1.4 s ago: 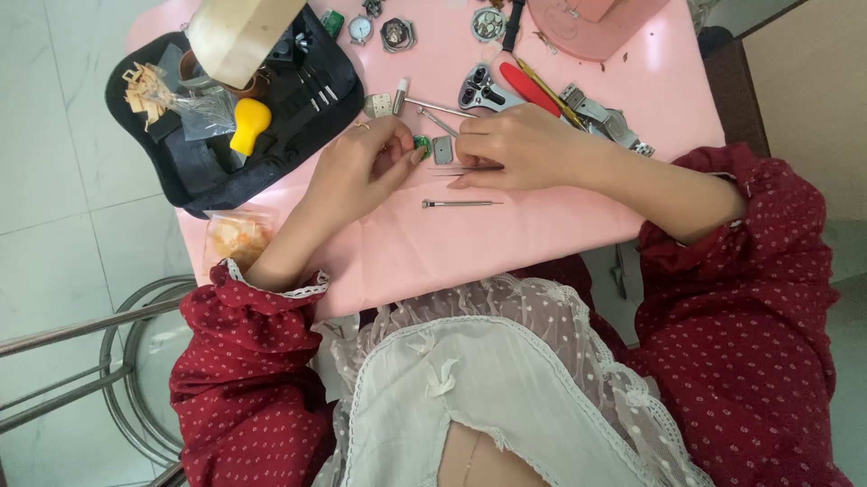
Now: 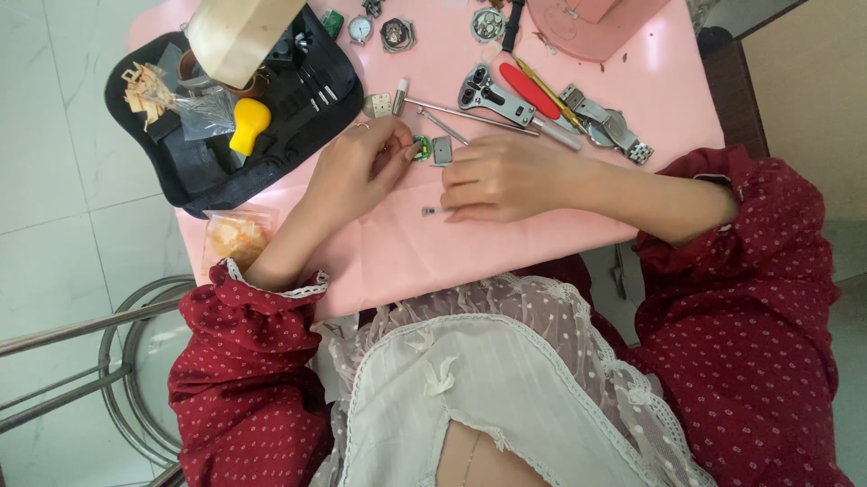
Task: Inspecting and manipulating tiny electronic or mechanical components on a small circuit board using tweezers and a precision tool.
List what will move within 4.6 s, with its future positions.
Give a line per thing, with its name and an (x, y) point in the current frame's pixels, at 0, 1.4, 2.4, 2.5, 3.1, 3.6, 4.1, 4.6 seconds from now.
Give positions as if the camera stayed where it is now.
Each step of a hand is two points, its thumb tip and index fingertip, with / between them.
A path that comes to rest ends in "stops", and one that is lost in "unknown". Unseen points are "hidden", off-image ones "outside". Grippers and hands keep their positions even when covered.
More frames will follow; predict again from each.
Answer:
small silver precision screwdriver: (442, 210) (448, 181) (454, 168) stops
right hand: (446, 219)/(453, 203) (443, 189)/(436, 183) (442, 176)/(455, 165) stops

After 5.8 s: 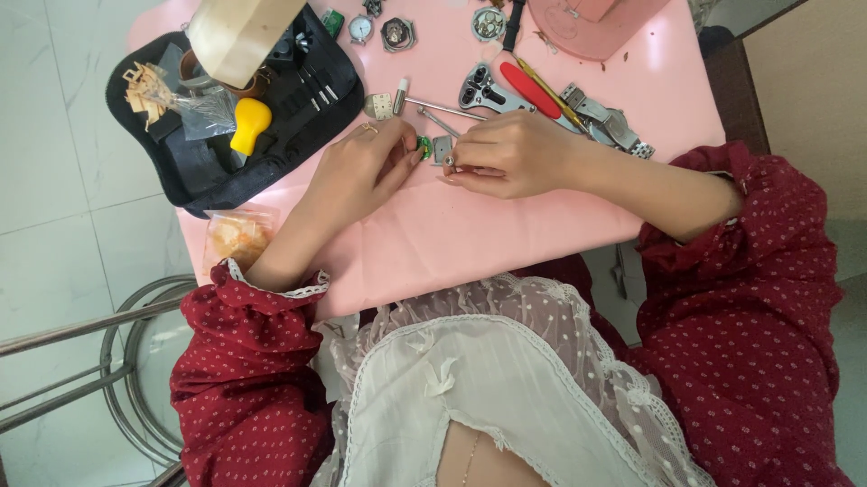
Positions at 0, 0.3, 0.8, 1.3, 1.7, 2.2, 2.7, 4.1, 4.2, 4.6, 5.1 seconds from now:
small silver precision screwdriver: (451, 166) (451, 167) (450, 167) (451, 161) (458, 120) (443, 129) (442, 129) (446, 126) (444, 125) stops
right hand: (448, 176)/(468, 169) (448, 178)/(464, 171) (447, 180)/(463, 172) (446, 172)/(455, 164) (451, 128)/(446, 124) (435, 135)/(434, 132) (434, 135)/(435, 132) (434, 132)/(439, 127) (435, 133)/(437, 127) (428, 133)/(437, 128) (422, 139)/(432, 130)

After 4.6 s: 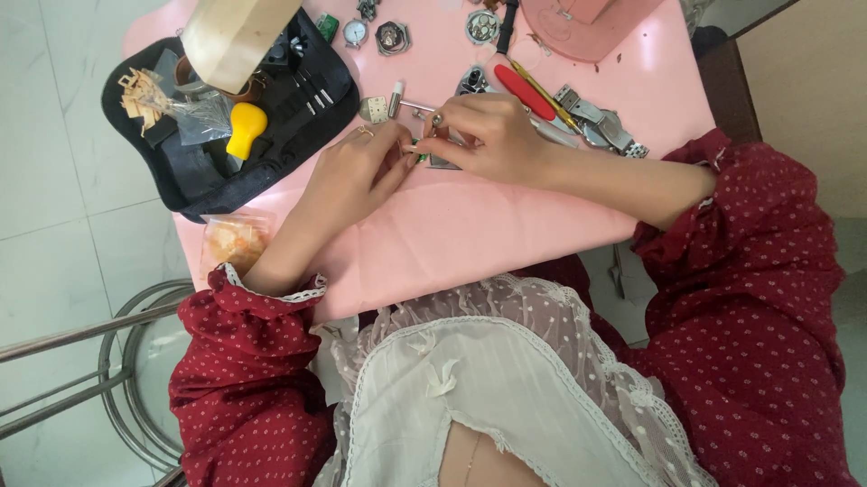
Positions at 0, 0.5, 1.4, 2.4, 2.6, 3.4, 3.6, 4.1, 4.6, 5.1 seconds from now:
right hand: (423, 136)/(432, 131) (417, 142)/(427, 133) (428, 133)/(427, 130) (429, 138)/(433, 136) (417, 140)/(427, 136) (413, 142)/(424, 135) (417, 139)/(412, 122) (414, 145)/(433, 139) (435, 135)/(438, 132) (429, 142)/(435, 139)

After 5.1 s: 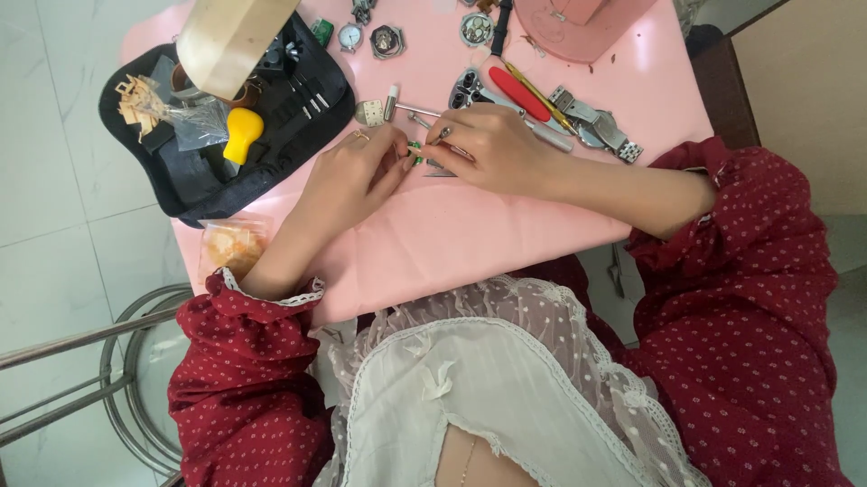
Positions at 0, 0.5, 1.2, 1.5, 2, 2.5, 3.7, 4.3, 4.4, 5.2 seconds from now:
right hand: (425, 144)/(430, 142) (423, 146)/(428, 143) (426, 143)/(428, 141) (423, 142)/(426, 139) (422, 140)/(429, 138) (421, 141)/(426, 138) (419, 134)/(415, 134) (418, 141)/(424, 139) (417, 141)/(415, 132) (420, 148)/(422, 139)

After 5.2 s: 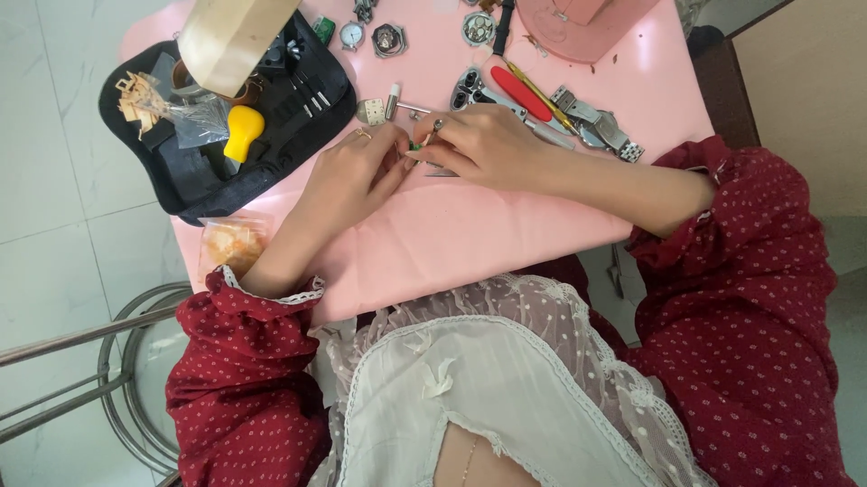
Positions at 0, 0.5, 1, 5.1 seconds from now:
small silver precision screwdriver: (432, 133) (432, 135) (432, 138) (435, 31)
right hand: (421, 147)/(423, 138) (420, 146)/(427, 142) (419, 146)/(423, 140) (400, 87)/(403, 84)

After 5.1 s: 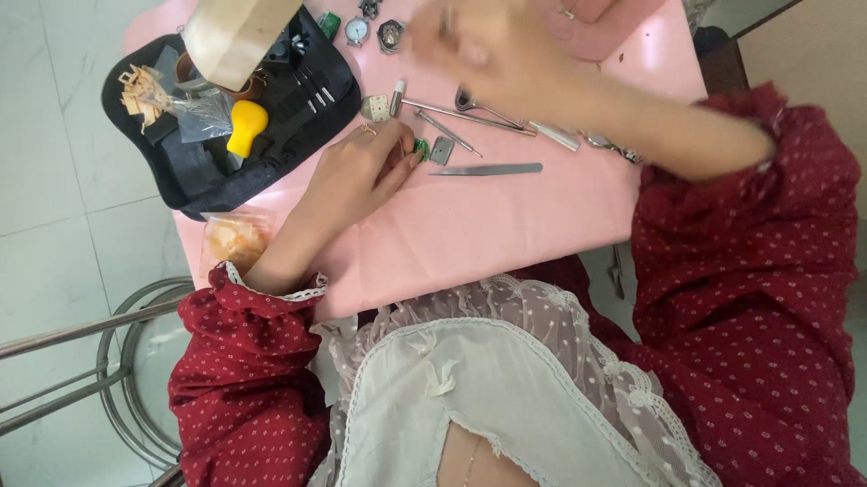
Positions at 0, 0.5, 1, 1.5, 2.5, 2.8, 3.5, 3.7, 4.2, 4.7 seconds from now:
small silver precision screwdriver: (446, 27) (451, 118) (438, 120) (438, 121) (436, 128) (435, 127) (429, 120) (429, 126) (426, 141) (427, 133)
right hand: (409, 83)/(412, 80) (424, 128)/(423, 136) (424, 126)/(426, 138) (423, 128)/(423, 137) (416, 136)/(420, 137) (416, 137)/(420, 137) (414, 138)/(439, 140) (410, 143)/(436, 141) (417, 151)/(424, 148) (414, 144)/(434, 140)

